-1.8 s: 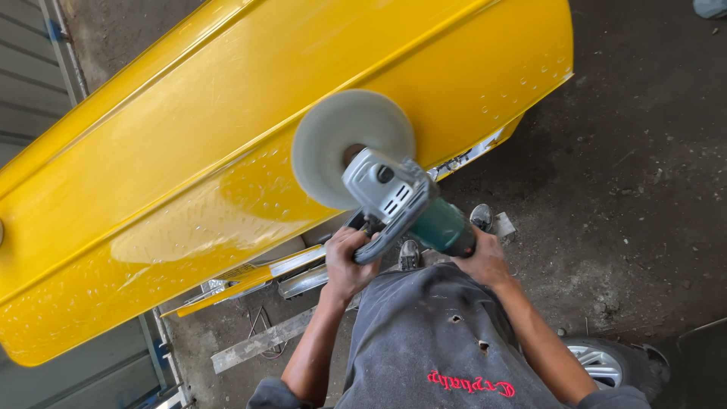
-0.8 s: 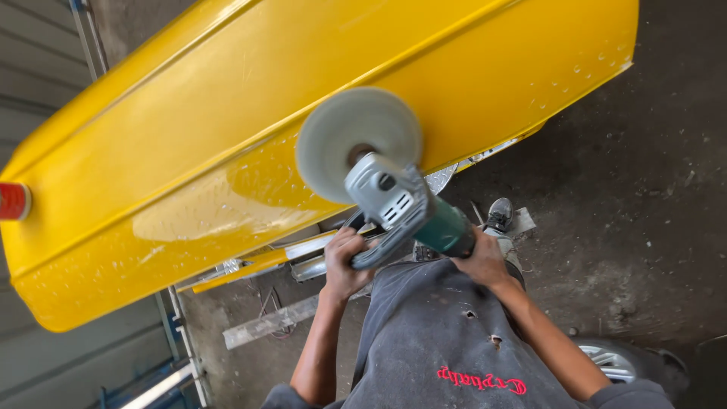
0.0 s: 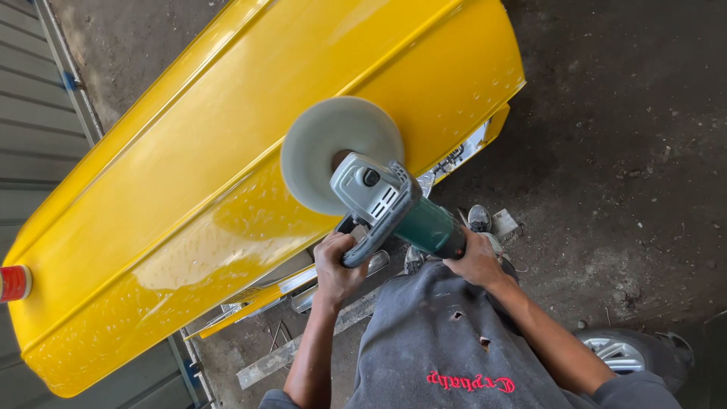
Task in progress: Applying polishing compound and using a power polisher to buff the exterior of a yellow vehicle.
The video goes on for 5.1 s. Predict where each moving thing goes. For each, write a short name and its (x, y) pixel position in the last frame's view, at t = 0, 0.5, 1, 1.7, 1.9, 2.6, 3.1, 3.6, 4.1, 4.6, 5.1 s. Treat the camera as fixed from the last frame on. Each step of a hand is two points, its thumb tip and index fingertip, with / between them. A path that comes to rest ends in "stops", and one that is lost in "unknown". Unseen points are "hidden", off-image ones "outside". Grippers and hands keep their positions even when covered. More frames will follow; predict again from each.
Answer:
teal and silver rotary polisher with white pad: (392, 202) (413, 199) (419, 166) (398, 173) (371, 185) (401, 201) (424, 183) (426, 180) (378, 213) (415, 182) (423, 174)
left hand: (367, 251)/(349, 259) (389, 234)/(371, 249) (393, 206)/(376, 211) (373, 213)/(357, 219) (350, 230)/(334, 239) (378, 237)/(361, 253) (410, 220)/(394, 232) (413, 222)/(397, 231) (361, 262)/(347, 270) (397, 223)/(383, 229) (405, 217)/(392, 214)
right hand: (446, 260)/(452, 235) (460, 259)/(468, 234) (464, 240)/(472, 220) (450, 237)/(457, 217) (436, 243)/(441, 222) (435, 246)/(443, 228) (446, 243)/(452, 228) (449, 242)/(455, 229) (427, 251)/(430, 231) (444, 241)/(450, 228) (442, 242)/(450, 228)

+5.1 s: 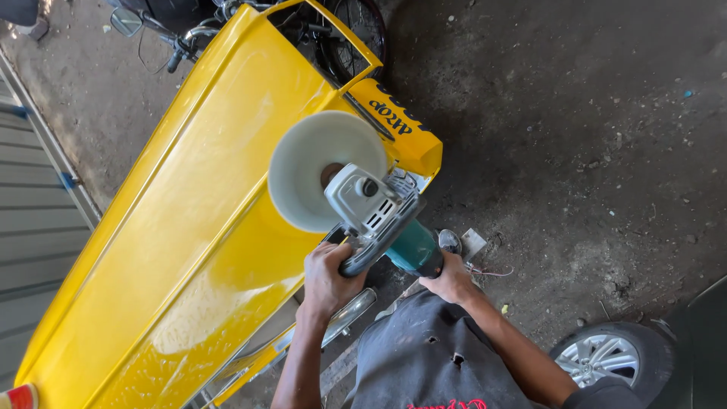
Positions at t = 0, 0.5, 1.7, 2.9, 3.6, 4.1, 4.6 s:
teal and silver rotary polisher with white pad: (384, 216) (368, 228) (388, 203) (360, 262) (419, 212) (436, 192) (381, 228)
left hand: (364, 263)/(351, 263) (351, 270)/(337, 279) (370, 243)/(357, 246) (340, 313)/(327, 324) (379, 232)/(377, 229) (382, 209)/(375, 195) (332, 254)/(332, 254)
right hand: (420, 277)/(427, 262) (412, 287)/(417, 269) (436, 267)/(441, 247) (422, 303)/(425, 282) (495, 293)/(507, 274) (533, 271)/(530, 257) (499, 290)/(508, 281)

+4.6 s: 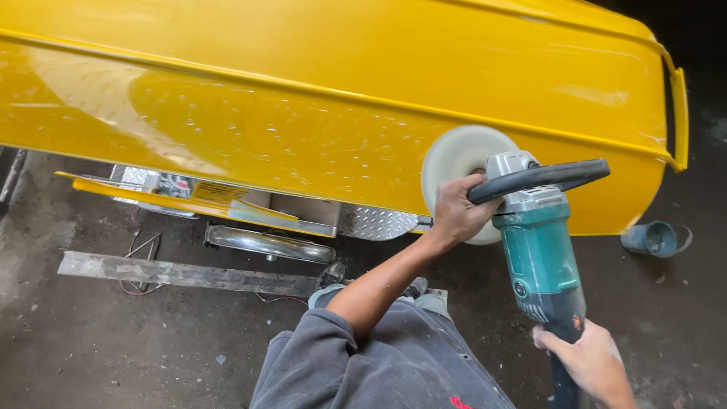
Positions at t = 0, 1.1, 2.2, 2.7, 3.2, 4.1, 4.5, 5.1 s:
teal and silver rotary polisher with white pad: (532, 218) (475, 144) (482, 128) (550, 179) (451, 195) (348, 175) (401, 199) (447, 214)
left hand: (503, 196)/(494, 195) (424, 118)/(421, 113) (422, 98)/(418, 89) (503, 142)/(503, 133) (405, 164)/(406, 165) (286, 145)/(285, 157) (345, 165)/(339, 176) (408, 179)/(406, 181)
right hand: (538, 335)/(543, 335) (568, 241)/(567, 241) (580, 221)/(583, 218) (623, 280)/(622, 275) (486, 299)/(498, 293) (374, 280)/(392, 269) (407, 306)/(424, 293) (439, 322)/(453, 315)

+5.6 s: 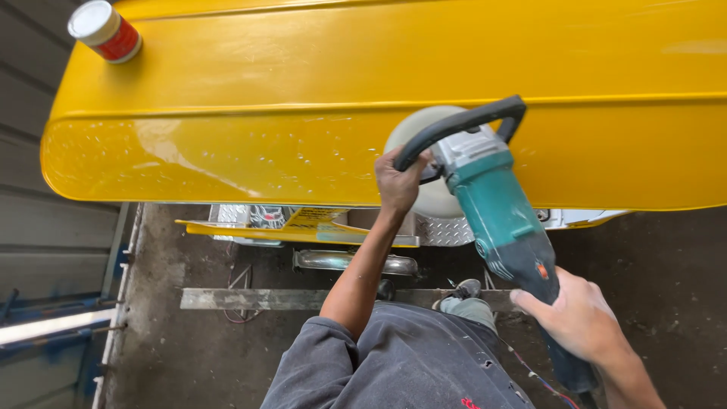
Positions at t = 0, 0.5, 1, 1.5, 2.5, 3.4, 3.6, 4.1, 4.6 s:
teal and silver rotary polisher with white pad: (483, 180) (419, 159) (491, 166) (560, 193) (463, 195) (466, 201) (522, 213) (518, 207) (406, 183)
left hand: (428, 153)/(427, 157) (356, 142)/(355, 156) (422, 141)/(419, 155) (510, 155)/(499, 163) (418, 162)/(405, 181) (411, 179)/(403, 186) (474, 183)/(469, 179) (480, 165)/(464, 180) (347, 167)/(342, 179)
right hand: (515, 291)/(534, 284) (476, 265)/(487, 257) (536, 281)/(552, 277) (571, 316)/(580, 317) (463, 288)/(474, 275) (477, 307)/(488, 293) (502, 318)/(513, 312) (500, 306)/(508, 311) (435, 279)/(445, 267)

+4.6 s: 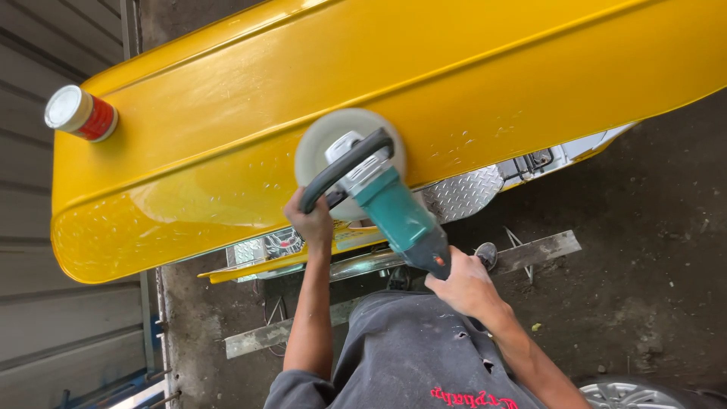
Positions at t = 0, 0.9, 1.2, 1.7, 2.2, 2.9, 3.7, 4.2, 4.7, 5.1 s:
teal and silver rotary polisher with white pad: (377, 189) (507, 165) (513, 167) (362, 177) (393, 150) (493, 149) (331, 170) (449, 140) (398, 137) (313, 163)
left hand: (318, 190)/(316, 202) (444, 140)/(445, 145) (456, 145)/(448, 158) (304, 179)/(308, 188) (326, 148)/(330, 169) (421, 128)/(420, 136) (264, 169)/(264, 179) (381, 113)/(380, 128) (335, 132)/(332, 134) (254, 165)/(257, 173)
right hand: (430, 274)/(439, 259) (545, 277)/(565, 271) (558, 280)/(571, 274) (431, 266)/(446, 247) (466, 249)/(485, 239) (544, 266)/(561, 257) (393, 260)/(410, 242) (467, 257)/(486, 246) (431, 241)/(448, 227) (375, 238)/(388, 224)

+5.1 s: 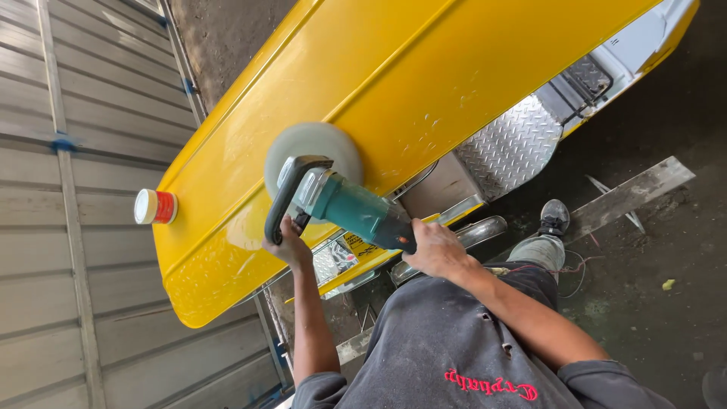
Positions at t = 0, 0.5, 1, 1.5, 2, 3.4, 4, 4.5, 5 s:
teal and silver rotary polisher with white pad: (332, 199) (371, 153) (468, 109) (426, 160) (385, 187) (406, 195) (547, 164) (454, 191) (385, 226)
left hand: (284, 215)/(289, 220) (321, 167)/(319, 178) (415, 97)/(398, 116) (381, 171)/(371, 187) (343, 202)/(334, 222) (359, 215)/(355, 229) (503, 159)/(494, 156) (407, 201)/(401, 219) (348, 244)/(342, 265)
right hand: (407, 252)/(417, 235) (432, 226)/(441, 207) (478, 204)/(487, 202) (461, 230)/(469, 220) (445, 247)/(454, 227) (471, 266)/(480, 249) (567, 273)/(574, 276) (490, 269)/(497, 261) (446, 281)/(450, 258)

